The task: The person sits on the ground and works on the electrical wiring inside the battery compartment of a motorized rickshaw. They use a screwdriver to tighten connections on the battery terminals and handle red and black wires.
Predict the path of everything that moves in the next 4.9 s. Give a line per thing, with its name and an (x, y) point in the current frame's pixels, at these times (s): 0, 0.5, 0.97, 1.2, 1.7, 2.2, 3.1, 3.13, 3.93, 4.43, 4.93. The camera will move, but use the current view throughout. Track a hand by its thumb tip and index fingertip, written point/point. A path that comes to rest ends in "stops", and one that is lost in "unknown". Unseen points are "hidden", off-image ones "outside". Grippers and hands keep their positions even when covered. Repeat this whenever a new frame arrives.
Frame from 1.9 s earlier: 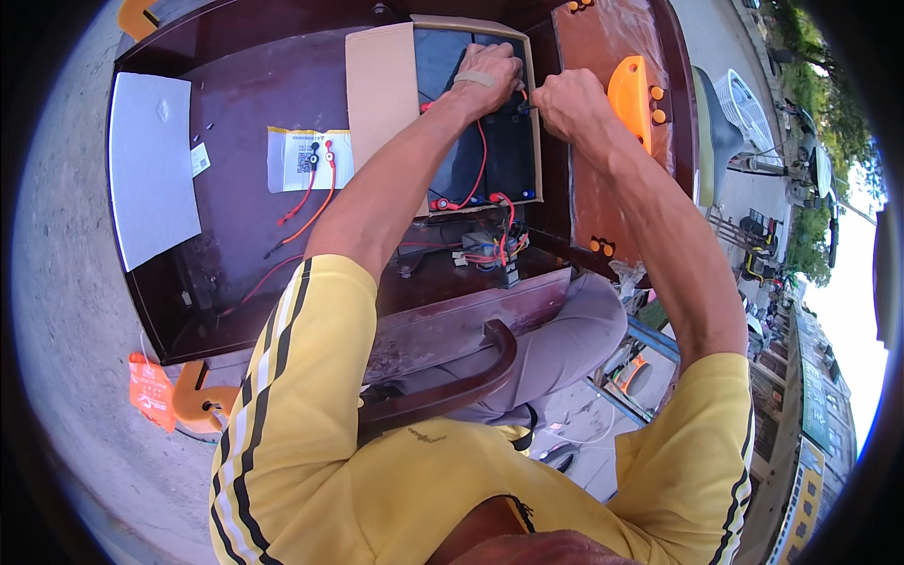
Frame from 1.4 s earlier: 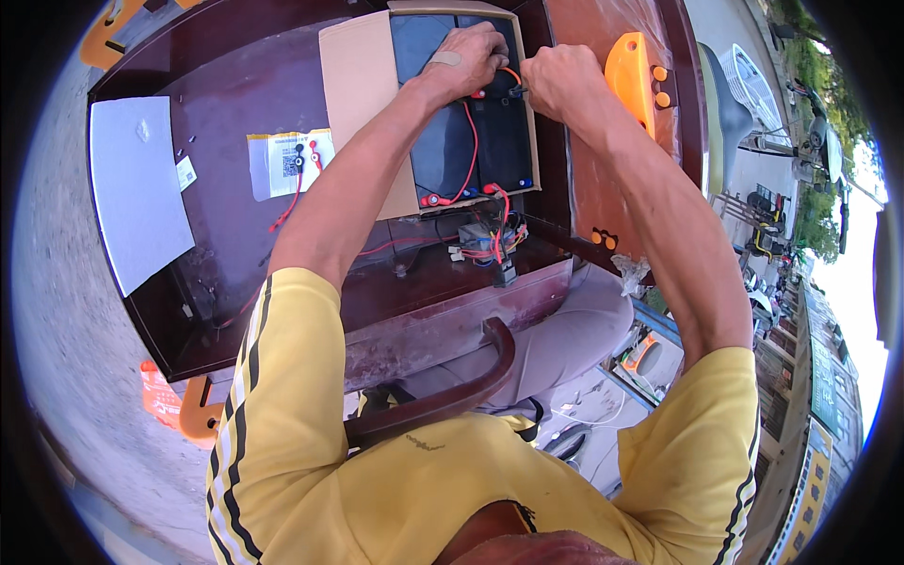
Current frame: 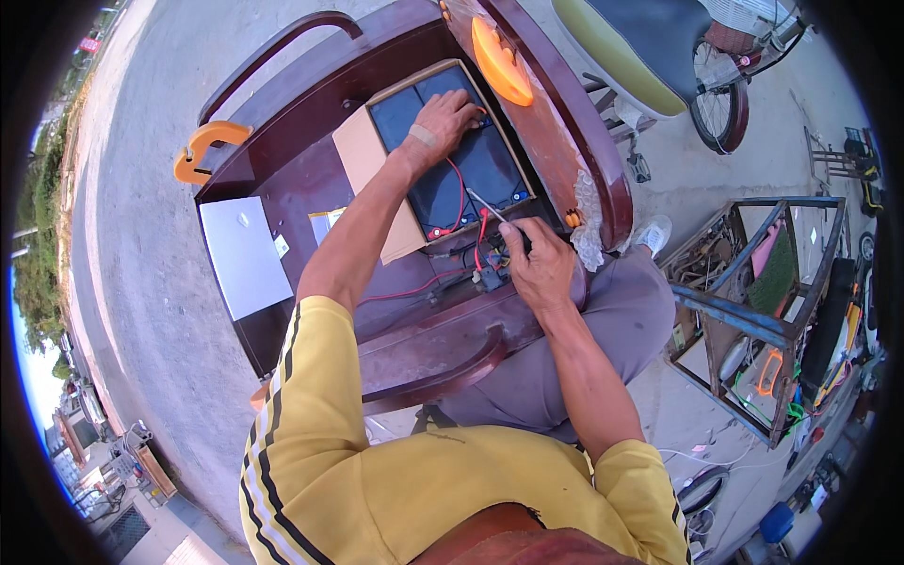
black-handled screwdriver: (500, 218) (498, 215) (500, 219) (495, 219) (494, 218) (505, 209) (508, 208) (509, 208) (514, 327) (514, 265) (527, 287)
orange battery jumper wire: (479, 109) (447, 124) (423, 136) (415, 141) (413, 144) (441, 123) stops
left hand: (474, 124)/(474, 117) (477, 121)/(476, 113) (476, 118)/(480, 93) (465, 112)/(458, 98) (461, 121)/(449, 111) (389, 157)/(386, 145) (363, 177)/(364, 170) (373, 168)/(373, 161) (541, 339)/(559, 317) (530, 256)/(509, 280) (545, 296)/(526, 296)
right hand: (507, 226)/(514, 228) (504, 221)/(510, 221) (504, 225)/(510, 225) (504, 224)/(508, 223) (501, 224)/(505, 223) (509, 216)/(516, 215) (513, 219)/(517, 212) (513, 219)/(518, 213) (560, 347)/(579, 328) (657, 386)/(666, 377) (669, 367)/(675, 360)

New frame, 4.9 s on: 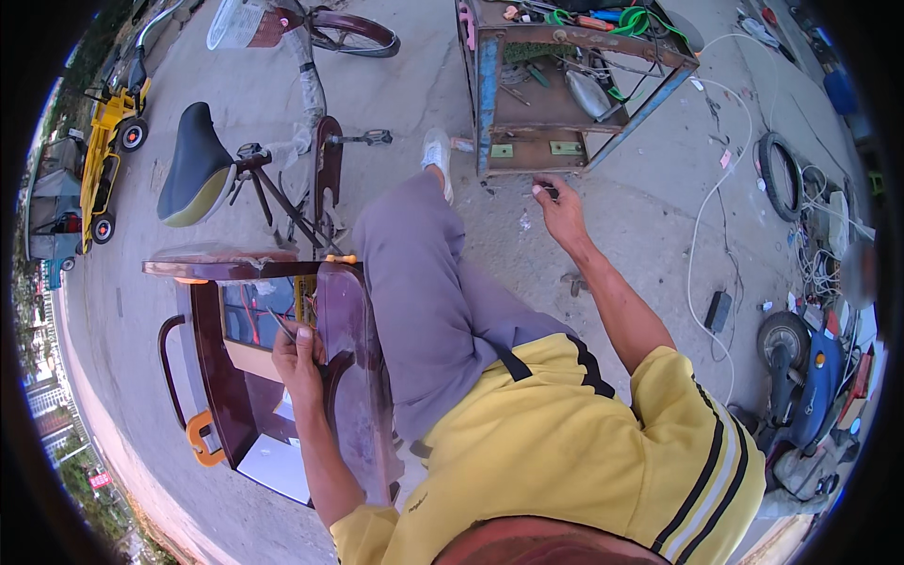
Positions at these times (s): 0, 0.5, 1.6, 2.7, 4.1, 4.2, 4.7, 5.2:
black-handled screwdriver: (291, 335) (303, 338) (349, 316) (303, 400) (322, 399) stops
rusty metal hammer head: hidden hidden hidden (215, 325) (235, 301) (227, 308) (235, 304) (240, 312)
left hand: (302, 325)/(307, 335) (324, 335)/(321, 341) (372, 332)/(362, 331) (315, 406)/(305, 416) (332, 419)/(321, 417) (334, 419)/(322, 417) stops
right hand: (535, 188)/(535, 177) (547, 107)/(550, 98) (578, 77)/(577, 85) (222, 343)/(215, 326) (235, 309)/(232, 300) (228, 318)/(224, 308) (242, 319)/(235, 308) (245, 318)/(239, 309)

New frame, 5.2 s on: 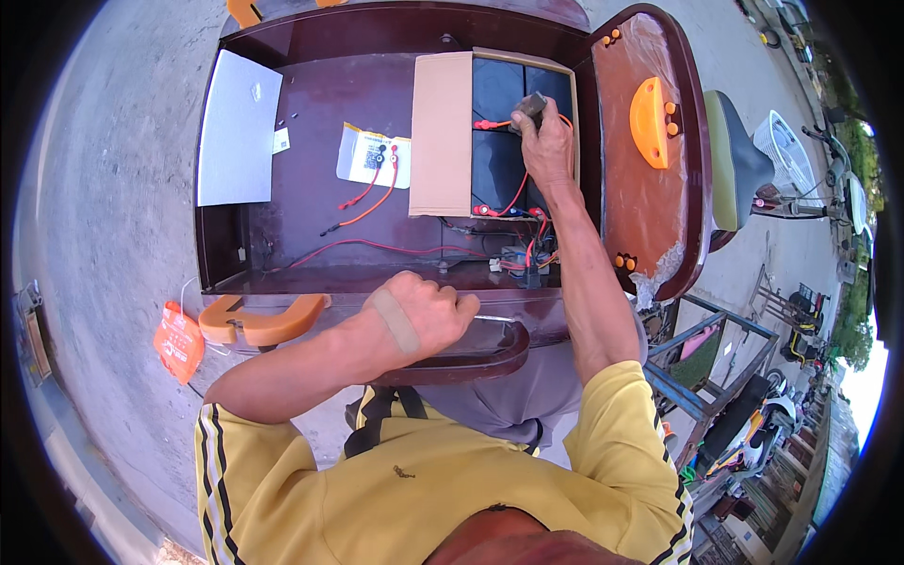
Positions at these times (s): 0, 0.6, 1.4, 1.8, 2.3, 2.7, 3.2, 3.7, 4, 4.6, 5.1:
black-handled screwdriver: (480, 316) (477, 310) (538, 117) (557, 123) (559, 120) (561, 121) (561, 123) (565, 121) (567, 123) (566, 112) (559, 101)
rusty metal hammer head: (530, 109) (595, 149) (575, 177) (576, 177) (578, 174) (579, 175) (581, 174) (584, 140) (586, 142) (585, 130) (585, 129)
orange battery jumper wire: (501, 124) (501, 124) (561, 119) (562, 129) (566, 127) (566, 127) (567, 126) (567, 126) (567, 126) (526, 124) (533, 119)
left hand: (439, 323)/(445, 312) (452, 315)/(446, 304) (534, 139)/(532, 129) (550, 136)/(548, 123) (557, 129)/(556, 119) (561, 133)/(557, 123) (562, 135)/(558, 123) (560, 137)/(558, 122) (562, 137)/(558, 123) (560, 121)/(552, 113) (552, 110)/(547, 105)
right hand: (521, 116)/(533, 108) (582, 144)/(591, 142) (565, 176)/(579, 170) (563, 176)/(580, 170) (565, 172)/(585, 167) (568, 172)/(587, 167) (574, 171)/(591, 165) (578, 140)/(596, 133) (579, 140)/(595, 134) (577, 132)/(592, 124) (575, 133)/(586, 127)

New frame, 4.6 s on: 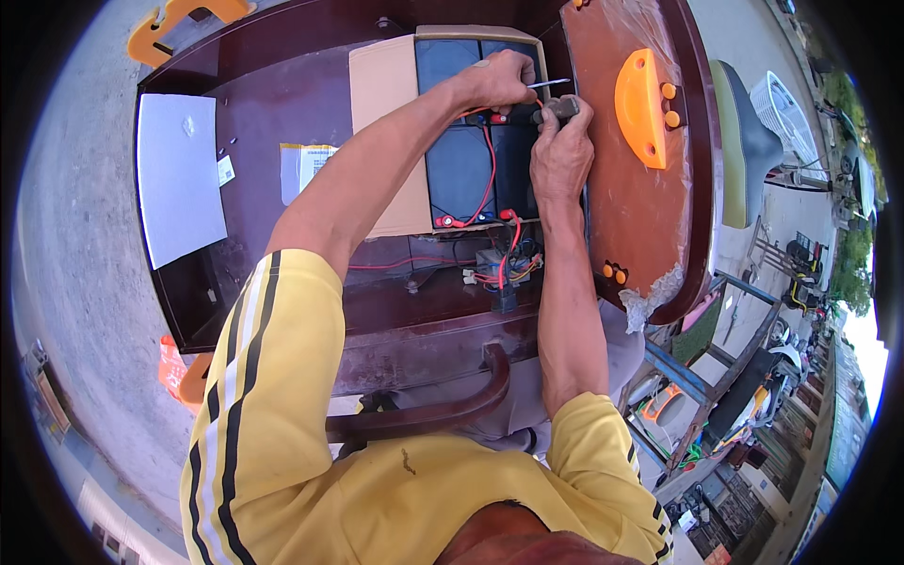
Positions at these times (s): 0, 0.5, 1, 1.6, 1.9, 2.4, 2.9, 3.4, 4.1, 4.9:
black-handled screwdriver: (535, 86) (526, 73) (489, 38) (350, 80) (418, 197) (612, 440) (598, 371) (481, 329) (515, 317) (512, 301)
rusty metal hammer head: (559, 109) (559, 109) (662, 419) (631, 348) hidden hidden hidden hidden hidden hidden
orange battery jumper wire: (332, 235) (332, 235) (332, 235) (332, 235) (332, 235) (332, 235) (332, 235) (332, 235) (335, 218) (292, 204)
left hand: (529, 98)/(519, 89) (519, 85)/(513, 79) (486, 51)/(486, 50) (384, 44)/(401, 55) (443, 157)/(460, 157) (614, 467)/(622, 455) (311, 223)/(304, 216) (300, 222)/(300, 224) (335, 220)/(317, 204) (277, 205)/(282, 194)
right hand: (550, 112)/(567, 101) (548, 114)/(560, 106) (653, 419)/(669, 420) (637, 362)/(631, 356) (638, 376)/(641, 368) (571, 435)/(605, 394) (568, 384)/(577, 360) (459, 341)/(473, 325) (488, 328)/(494, 319) (479, 310)/(489, 304)

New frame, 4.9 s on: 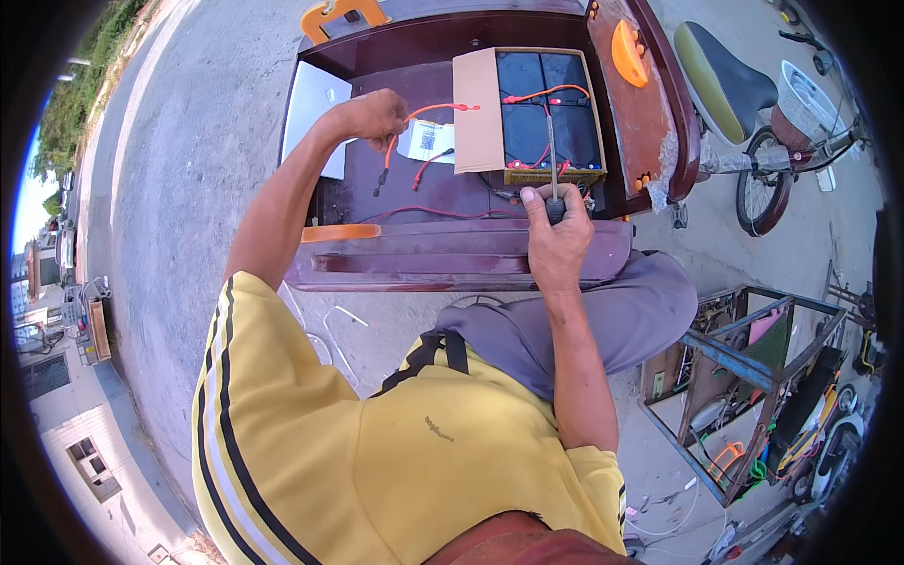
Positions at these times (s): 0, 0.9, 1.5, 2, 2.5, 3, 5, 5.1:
black-handled screwdriver: (554, 189) (598, 202) (567, 200) (551, 210) (528, 194) (537, 190) (549, 195) (549, 196)
orange battery jumper wire: (407, 119) (508, 249) (523, 261) (516, 194) (504, 176) (511, 180) (529, 179) (527, 180)
left hand: (395, 131)/(399, 129) (467, 136)/(465, 141) (350, 119)/(346, 119) (359, 120)/(361, 116) (388, 80)/(388, 72) (484, 144)/(494, 138) (510, 183)/(515, 177) (509, 183)/(514, 177)
right hand: (527, 191)/(537, 196) (581, 181)/(570, 173) (529, 197)/(530, 196) (512, 203)/(518, 204) (496, 196)/(505, 193) (505, 193)/(507, 188) (515, 194)/(518, 191) (515, 194)/(518, 192)

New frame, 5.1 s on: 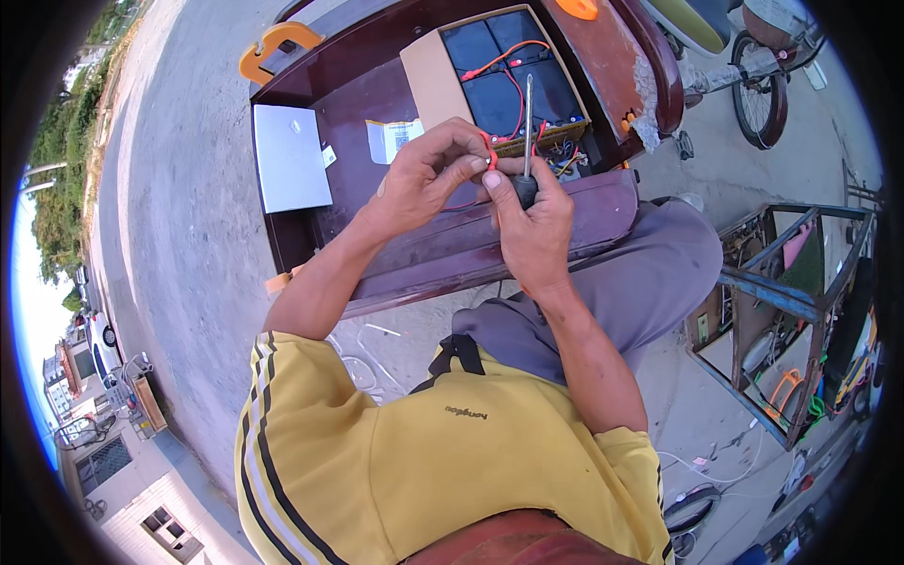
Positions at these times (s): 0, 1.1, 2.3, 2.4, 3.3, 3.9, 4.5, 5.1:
black-handled screwdriver: (527, 167) (513, 164) (572, 57) (565, 57) (531, 47) (530, 40) stops
orange battery jumper wire: (492, 158) (481, 167) (565, 94) (567, 95) (564, 98) stops
left hand: (479, 164)/(483, 157) (478, 164)/(482, 158) (525, 55)/(528, 57) (524, 56)/(530, 58) (523, 60)/(528, 60) (520, 59)/(528, 57) (518, 64)/(524, 61) (522, 69)/(525, 54)
right hand: (488, 175)/(492, 171) (481, 181)/(486, 179) (575, 72)/(583, 58) (568, 67)/(574, 55) (537, 43)/(536, 35) (532, 35)/(536, 29) (527, 41)/(529, 34) (526, 41)/(532, 27)

